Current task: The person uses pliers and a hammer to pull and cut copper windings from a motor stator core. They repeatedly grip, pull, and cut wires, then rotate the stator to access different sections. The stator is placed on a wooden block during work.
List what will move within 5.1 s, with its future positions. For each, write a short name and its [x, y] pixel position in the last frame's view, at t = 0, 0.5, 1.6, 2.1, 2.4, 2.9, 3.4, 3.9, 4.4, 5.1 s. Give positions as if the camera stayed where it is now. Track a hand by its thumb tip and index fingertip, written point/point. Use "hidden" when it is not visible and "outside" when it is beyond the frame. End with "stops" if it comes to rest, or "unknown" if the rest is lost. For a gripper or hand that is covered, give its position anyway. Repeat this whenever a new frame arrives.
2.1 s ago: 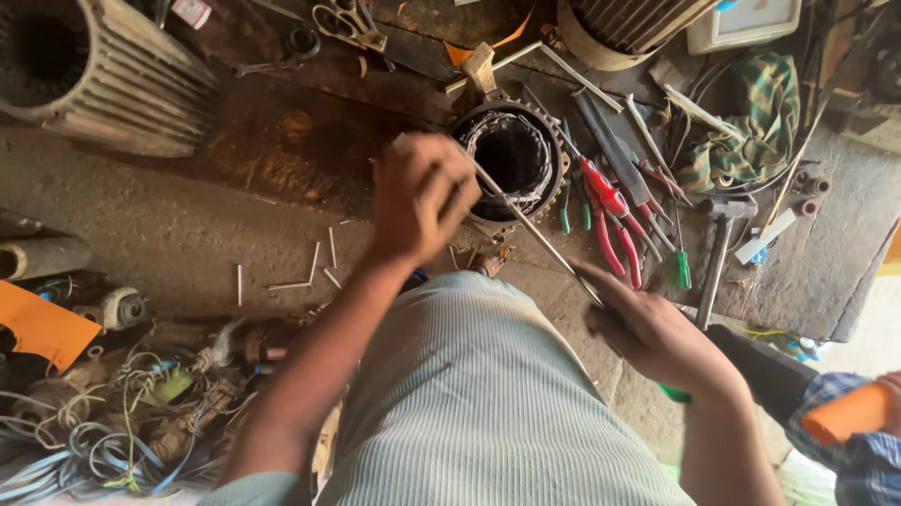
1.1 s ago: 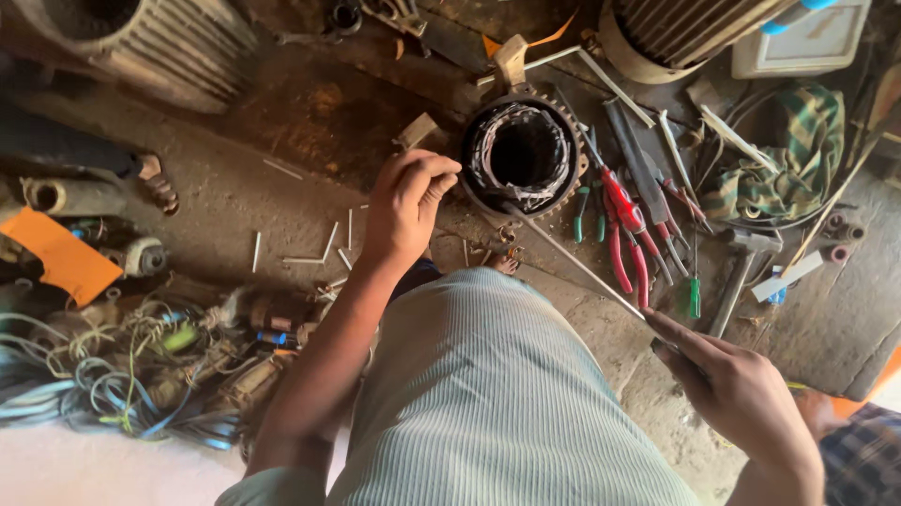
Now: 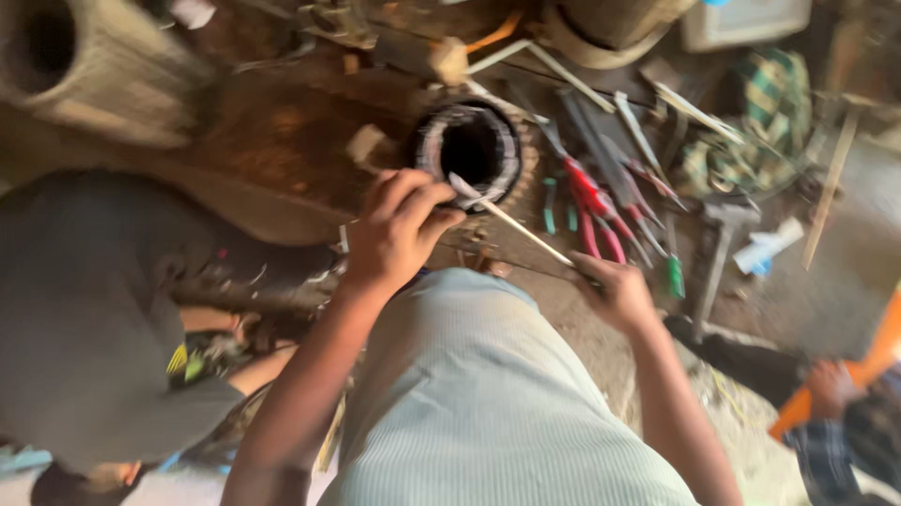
long green-handled screwdriver: [549, 250] [691, 197] [663, 185] stops
red-handled combination pliers: [591, 218] [591, 218] [492, 248] [475, 239] [482, 230] [506, 281] [469, 257] [448, 251] [450, 287] [449, 247]
left hand: [462, 213]/[444, 194] [470, 201]/[450, 194] [408, 189]/[396, 184] [408, 223]/[411, 216] [392, 224]/[388, 206] [407, 188]/[402, 172] [399, 173]/[401, 162] [371, 195]/[377, 176] [432, 199]/[411, 190] [416, 174]/[405, 182]
right hand: [568, 272]/[568, 252] [689, 222]/[702, 206] [498, 282]/[518, 266] [481, 276]/[506, 277] [471, 237]/[464, 240] [493, 317]/[494, 296] [486, 276]/[473, 283] [442, 264]/[453, 257] [446, 322]/[450, 298] [448, 284]/[460, 250]

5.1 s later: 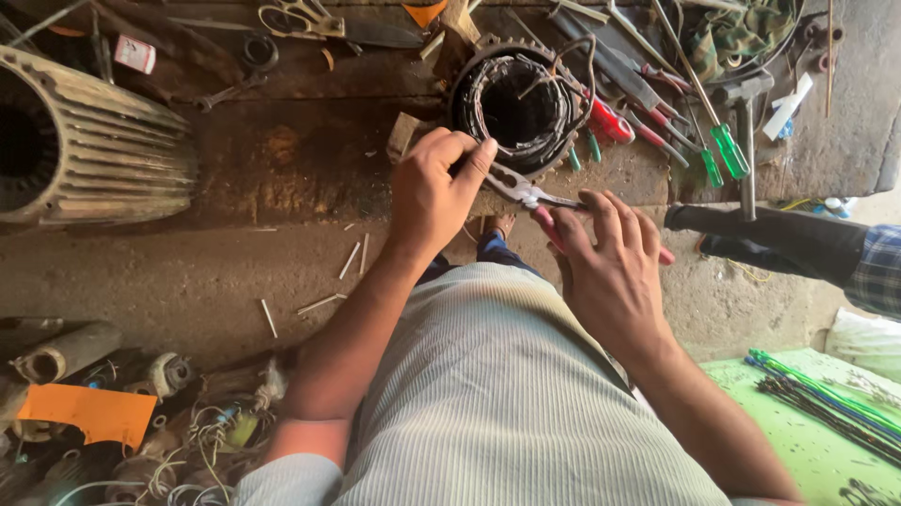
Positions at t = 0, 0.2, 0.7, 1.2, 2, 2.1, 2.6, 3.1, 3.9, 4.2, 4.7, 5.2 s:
red-handled combination pliers: [552, 208] [540, 209] [547, 231] [574, 247] [644, 233] [651, 222] [646, 179] [603, 152] [577, 156] [565, 176] [576, 170] [565, 163]
small motor stator with windings: [515, 105] [515, 105] [515, 105] [515, 105] [509, 109] [498, 117] [455, 99] [458, 99] [452, 95] [449, 94] [465, 91] [467, 91]
left hand: [490, 147]/[473, 159] [501, 147]/[484, 158] [461, 161]/[460, 151] [489, 140]/[477, 90] [502, 200]/[477, 149] [539, 202]/[494, 156] [498, 83]/[480, 104] [489, 143]/[471, 128] [493, 143]/[473, 128] [496, 148]/[478, 123] [533, 118]/[507, 126] [523, 125]/[503, 124]
right hand: [557, 246]/[564, 207] [550, 244]/[565, 227] [557, 265]/[542, 252] [584, 285]/[579, 264] [652, 266]/[634, 251] [661, 255]/[643, 238] [662, 204]/[641, 198] [624, 172]/[600, 167] [576, 178]/[592, 194] [556, 196]/[559, 178] [584, 204]/[584, 177] [568, 191]/[556, 182]

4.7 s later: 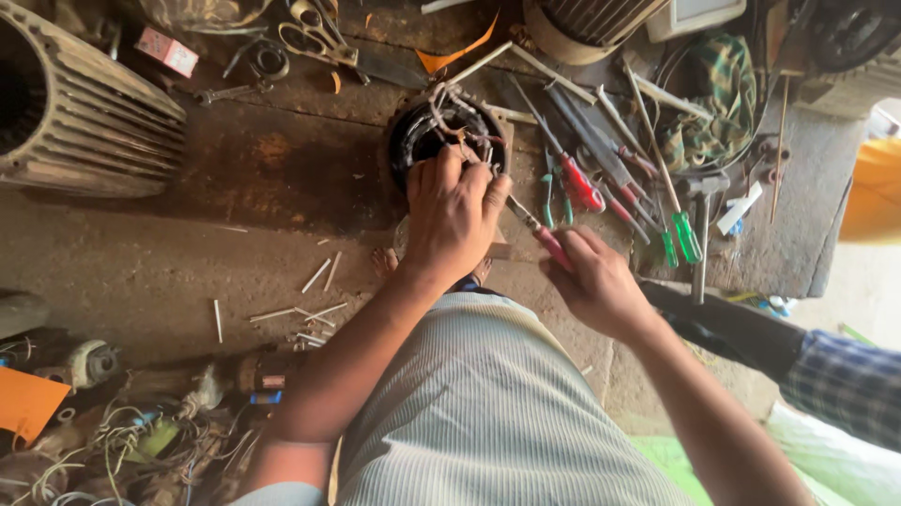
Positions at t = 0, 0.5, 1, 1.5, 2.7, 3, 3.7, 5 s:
red-handled combination pliers: [542, 235] [541, 228] [541, 264] [567, 243] [626, 214] [605, 249] [596, 249] [585, 270]
left hand: [508, 183]/[485, 185] [499, 187]/[482, 182] [472, 241]/[468, 232] [462, 188]/[455, 220] [489, 170]/[469, 168] [442, 140]/[438, 161] [467, 64]/[459, 65] [402, 144]/[411, 146]
right hand: [545, 268]/[549, 243] [533, 252]/[524, 242] [556, 276]/[554, 256] [568, 275]/[568, 267] [620, 224]/[607, 211] [601, 265]/[590, 256] [594, 268]/[583, 259] [580, 285]/[569, 281]

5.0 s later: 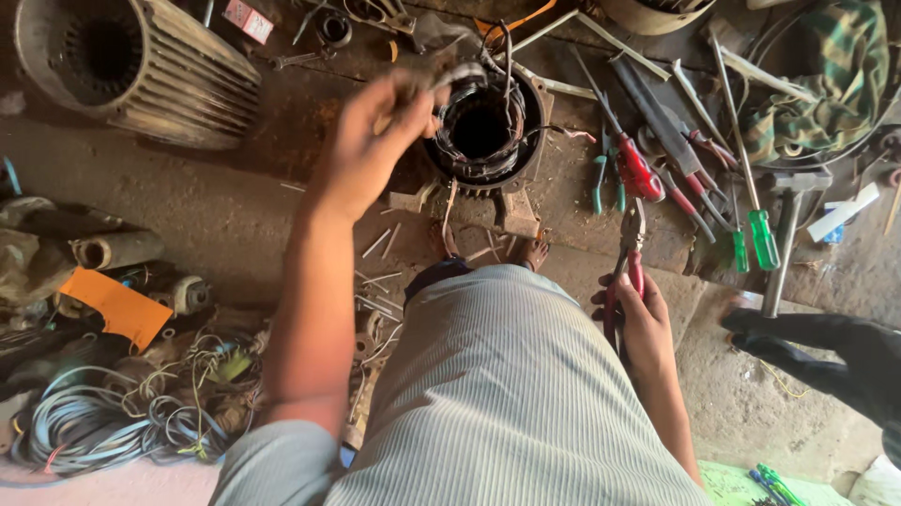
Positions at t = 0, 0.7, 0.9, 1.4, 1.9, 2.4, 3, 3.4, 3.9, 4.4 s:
red-handled combination pliers: [629, 260] [610, 254] [610, 251] [592, 252] [588, 277] [590, 239] [562, 188] stops
left hand: [428, 105]/[441, 109] [456, 124]/[459, 119] [400, 125]/[420, 121] [456, 137]/[468, 144] [413, 146]/[416, 141] [511, 136]/[503, 127] [519, 156]/[502, 160] [521, 170]/[511, 166] [527, 164]/[517, 153] [491, 166]/[483, 141]
right hand: [626, 278]/[615, 273] [607, 268]/[599, 265] [606, 267]/[599, 263] [583, 267]/[575, 266] [579, 291]/[573, 286] [577, 258]/[578, 256] [559, 214]/[572, 194] [590, 193]/[599, 178] [673, 197]/[696, 179] [686, 229]/[684, 227]

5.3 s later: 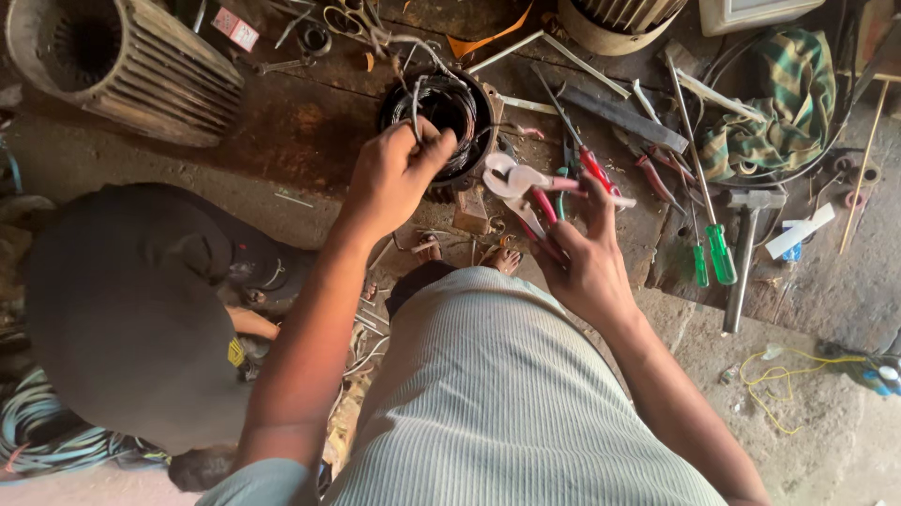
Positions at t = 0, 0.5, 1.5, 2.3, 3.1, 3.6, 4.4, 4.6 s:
red-handled cable cutter: [542, 194] [517, 179] [504, 217] [498, 143] [479, 127] [463, 131] [506, 151] [496, 142]
bunch of sleeved lead wires: hidden hidden [427, 118] [362, 57] [350, 91] [343, 153] [366, 136] [354, 119]
left hand: [452, 139]/[441, 147] [463, 147]/[449, 137] [434, 145]/[430, 142] [344, 79]/[363, 109] [335, 113]/[351, 134] [311, 188]/[327, 192] [369, 163]/[357, 171] [363, 142]/[344, 158]
right hand: [534, 246]/[546, 233] [517, 227]/[521, 206] [524, 246]/[536, 243] [493, 208]/[512, 200] [490, 178]/[509, 140] [475, 178]/[490, 148] [521, 209]/[528, 214] [512, 205]/[516, 200]

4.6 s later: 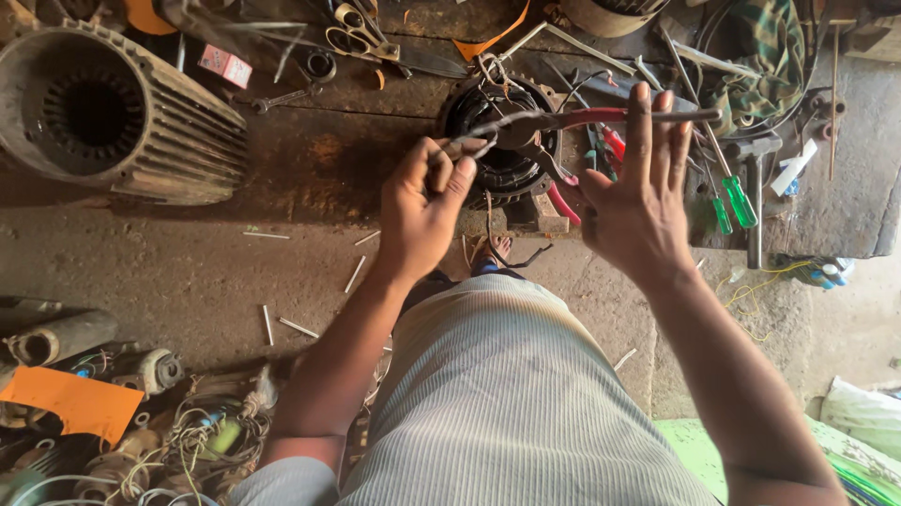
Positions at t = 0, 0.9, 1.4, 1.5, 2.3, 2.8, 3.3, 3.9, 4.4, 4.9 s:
red-handled cable cutter: [560, 136] [555, 152] [550, 147] [551, 146] [562, 187] [545, 198] [495, 255] [598, 251] [761, 217] [642, 193]
bunch of sleeved lead wires: [458, 141] [426, 154] [428, 169] [430, 167] [466, 137] [406, 150] [352, 160] [281, 106] hidden hidden
left hand: [471, 162]/[450, 181] [428, 188]/[406, 215] [427, 198]/[406, 222] [430, 199]/[409, 223] [476, 169]/[464, 191] [410, 178]/[394, 207] [361, 201]/[345, 222] [308, 110]/[289, 108] [334, 150]/[330, 128] [348, 158]/[336, 130]
right hand: [587, 193]/[591, 188] [579, 200]/[587, 172] [572, 187]/[585, 174] [576, 188]/[578, 169] [575, 246]/[574, 236] [571, 240]/[587, 231] [537, 287]/[542, 280] [615, 334]/[600, 315] [731, 303]/[731, 253] [649, 243]/[660, 242]

